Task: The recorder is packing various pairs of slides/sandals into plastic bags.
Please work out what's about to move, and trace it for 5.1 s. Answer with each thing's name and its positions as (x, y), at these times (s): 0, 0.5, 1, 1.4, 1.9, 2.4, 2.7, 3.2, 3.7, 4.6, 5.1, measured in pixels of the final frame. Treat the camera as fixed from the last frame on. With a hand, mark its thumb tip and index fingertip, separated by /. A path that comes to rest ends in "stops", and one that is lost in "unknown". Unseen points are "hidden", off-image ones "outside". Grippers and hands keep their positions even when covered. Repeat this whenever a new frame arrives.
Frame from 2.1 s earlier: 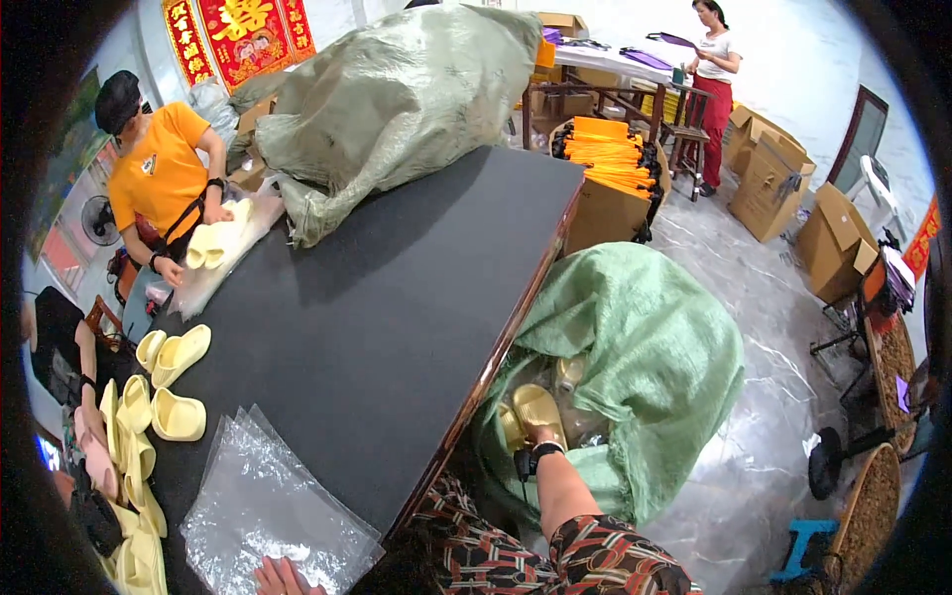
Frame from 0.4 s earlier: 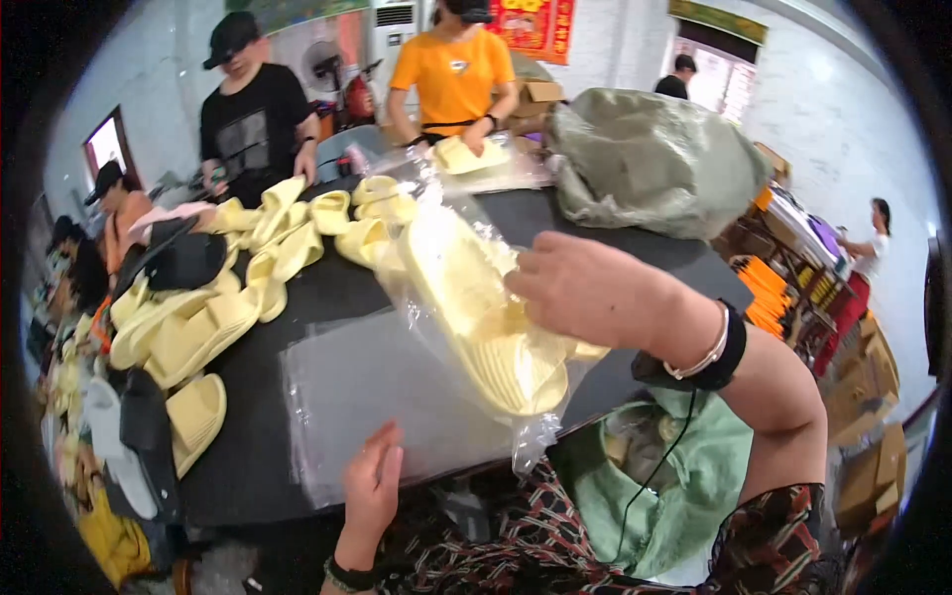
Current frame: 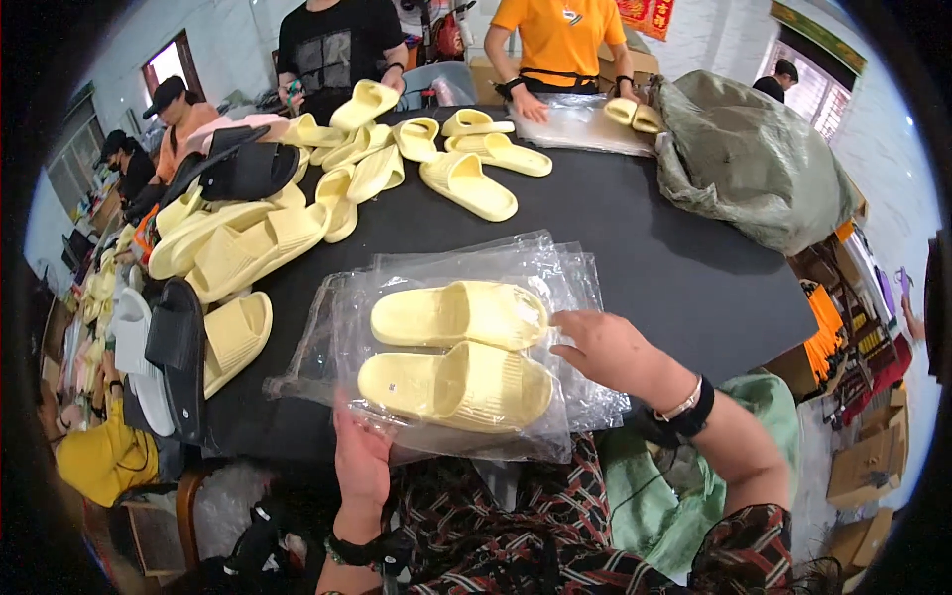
pair of pale yellow slides: (457, 357) (458, 333) (475, 324) (475, 324) (475, 324) (475, 321) (438, 332) (234, 324) (403, 273) (394, 349) (396, 349)
clear plastic bag: (431, 357) (431, 341) (461, 341) (456, 344) (449, 335) (458, 332) (464, 334) (473, 336) (481, 338) stops
left hand: (338, 407)/(349, 377) (373, 392)/(357, 373) (326, 409)/(284, 378) (311, 392)/(284, 352) (363, 355)/(374, 336) (475, 327)/(478, 307) (425, 333)/(436, 322) (217, 339)/(220, 330) (339, 317)/(325, 274) (372, 377)/(357, 344) (380, 360)/(358, 347)
right hand: (559, 354)/(546, 326) (563, 365)/(564, 310) (598, 355)/(581, 330) (548, 364)/(561, 308) stops

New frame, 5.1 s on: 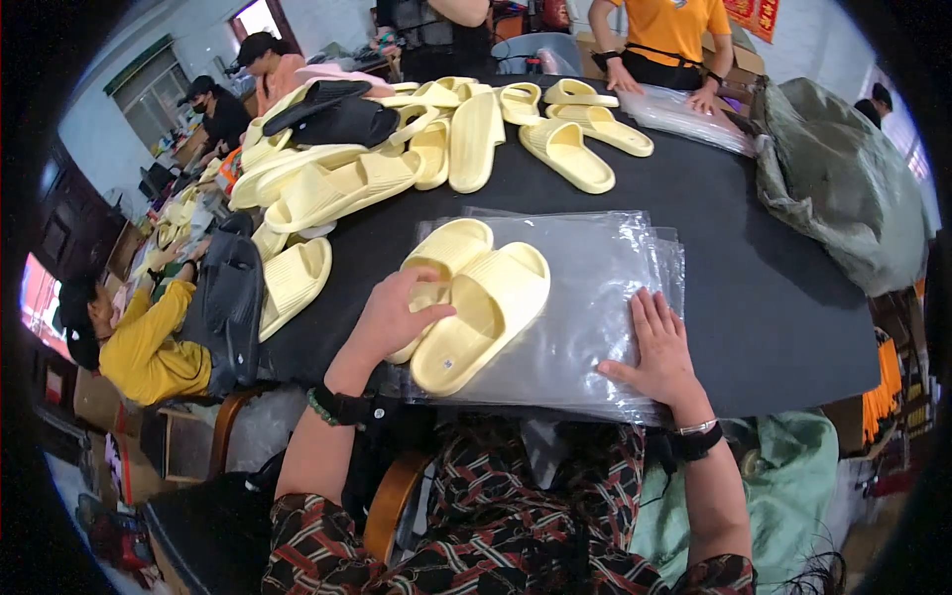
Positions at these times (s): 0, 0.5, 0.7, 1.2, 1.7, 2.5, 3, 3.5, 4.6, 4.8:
pair of pale yellow slides: (469, 302) (465, 301) (465, 303) (462, 305) (465, 302) (539, 130) (543, 145) stops
left hand: (450, 310)/(430, 294) (479, 320)/(450, 279) (481, 324)/(451, 284) (477, 324)/(448, 285) (468, 297)/(451, 286) (502, 143)/(494, 118) (520, 376)/(514, 314) (445, 281)/(420, 253) (588, 418)/(610, 348) (586, 416)/(595, 355)
right hand: (601, 366)/(644, 295) (655, 224)/(664, 230) (630, 224)/(639, 227) (623, 231)/(651, 188) (602, 377)/(621, 293) (589, 377)/(610, 296) (619, 345)/(646, 284) (631, 279)/(662, 244) (599, 227)/(617, 196) (611, 239)/(624, 218)

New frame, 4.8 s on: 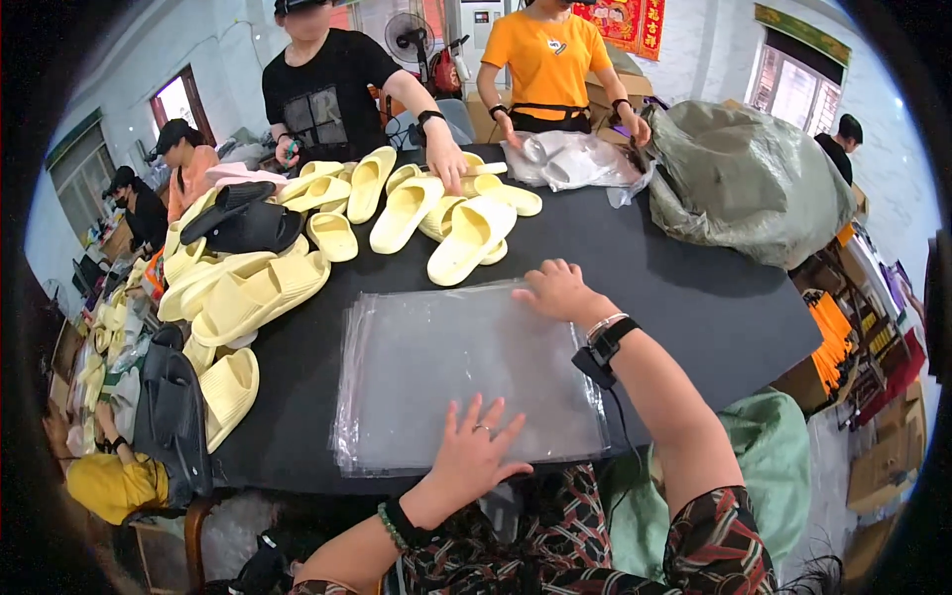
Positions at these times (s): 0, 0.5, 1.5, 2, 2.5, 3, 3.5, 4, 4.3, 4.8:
pair of pale yellow slides: hidden hidden (715, 458) (691, 460) (715, 482) (793, 424) (615, 322) (484, 403) (486, 404) (474, 349)
clear plastic bag: hidden hidden (713, 459) (689, 462) (712, 482) (785, 416) (606, 323) (479, 419) (481, 421) (460, 351)
left hand: (528, 471)/(521, 416) (531, 465)/(514, 414) (473, 426)/(469, 386) (447, 427)/(439, 386) (464, 426)/(457, 386) (482, 425)/(483, 394) (509, 445)/(525, 392) (368, 386)/(402, 380) (384, 399)/(406, 385) (365, 270)/(389, 254)
right hand: (518, 304)/(529, 280) (512, 413)/(503, 369) (701, 472)/(697, 473) (708, 461)/(691, 457) (720, 497)/(718, 493) (786, 505)/(793, 495) (628, 426)/(649, 389) (545, 535)/(511, 517) (592, 346)/(596, 325) (592, 385)/(593, 352)

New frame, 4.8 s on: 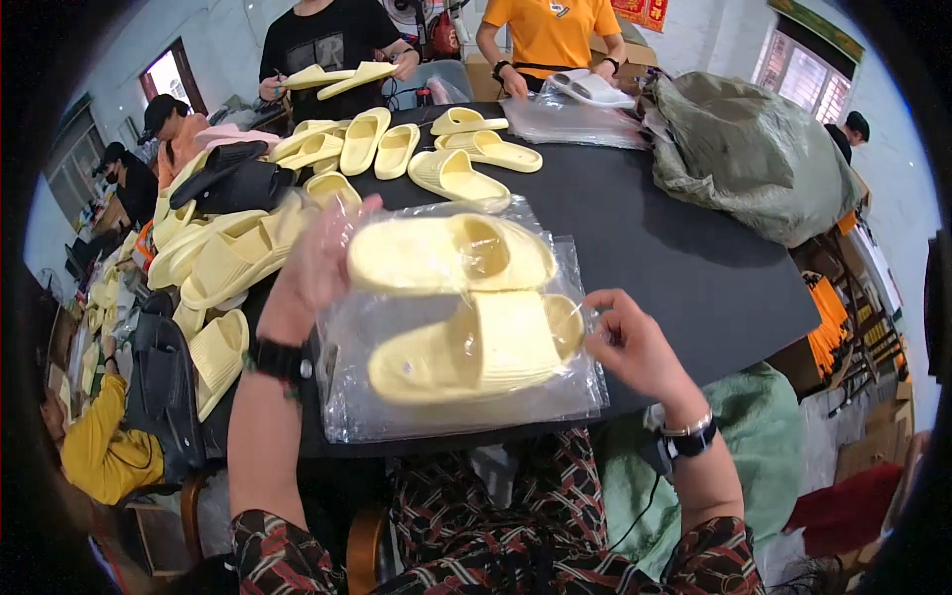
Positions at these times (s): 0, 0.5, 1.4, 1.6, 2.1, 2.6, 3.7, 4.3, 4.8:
pair of pale yellow slides: (466, 302) (468, 333) (468, 333) (468, 333) (477, 330) (404, 337) (476, 303) (463, 331) (462, 332)
clear plastic bag: (451, 305) (459, 328) (447, 336) (454, 335) (460, 334) (456, 338) (446, 345) stops
left hand: (350, 220)/(375, 204) (322, 258)/(329, 274) (313, 328)/(328, 317) (343, 350)/(361, 329) (447, 352)/(473, 298) (387, 340)/(393, 332) (482, 305)/(474, 304) (470, 334)/(456, 305) (474, 329)/(460, 308)
right hand: (590, 343)/(591, 309) (581, 327)/(590, 301) (561, 368)/(548, 262) (573, 383)/(557, 275) unknown

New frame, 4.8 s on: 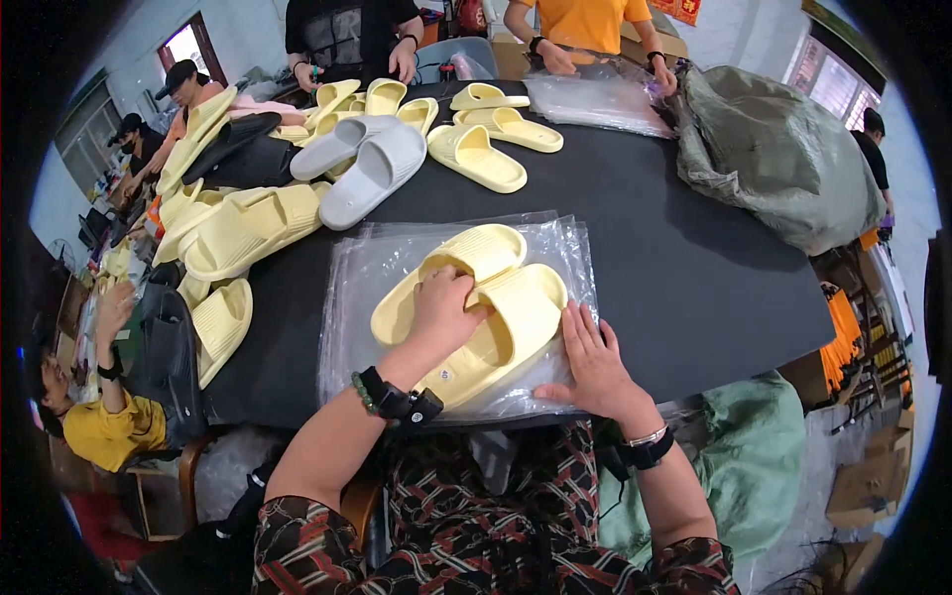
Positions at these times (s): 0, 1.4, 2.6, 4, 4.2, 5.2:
pair of pale yellow slides: (472, 312) (480, 275) (474, 276) (143, 257) (173, 269) (128, 299)
left hand: (485, 309)/(473, 287) (485, 276)/(480, 260) (416, 233)/(420, 232) (147, 259)/(146, 259) (189, 270)/(194, 273) (465, 380)/(450, 325)
right hand: (535, 396)/(570, 309) (536, 396)/(574, 316) (534, 396)/(568, 314) (559, 393)/(587, 315) (573, 384)/(589, 317) (542, 396)/(574, 312)

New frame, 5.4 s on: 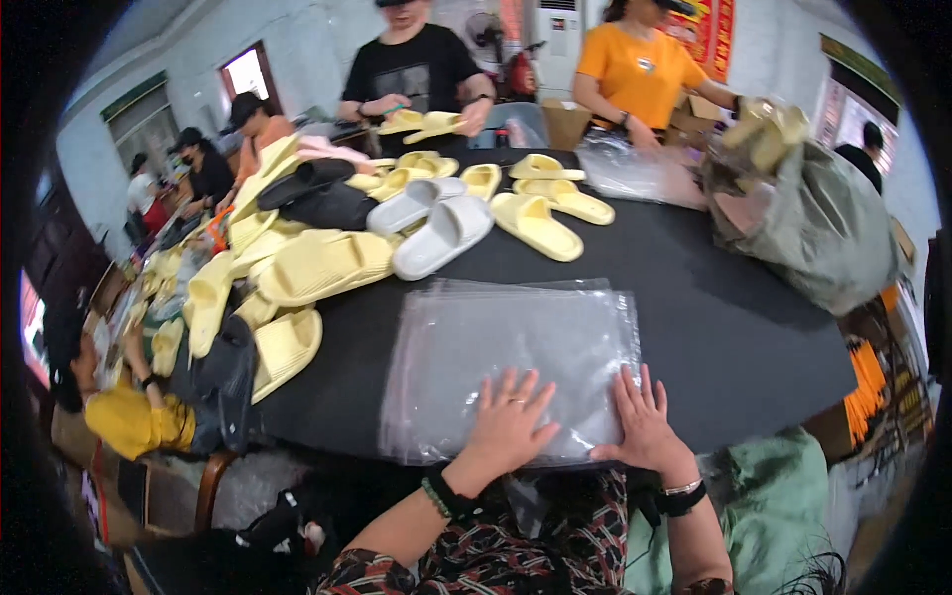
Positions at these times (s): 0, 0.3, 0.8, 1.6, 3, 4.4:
left hand: (553, 426)/(549, 385) (533, 418)/(535, 378) (512, 413)/(518, 375) (503, 410)/(501, 366) (531, 424)/(530, 380) (550, 421)/(545, 379)
right hand: (590, 456)/(623, 377) (639, 447)/(678, 390) (687, 523)/(693, 521) (695, 562)/(701, 562) (639, 339)/(642, 327) (857, 472)/(854, 457)

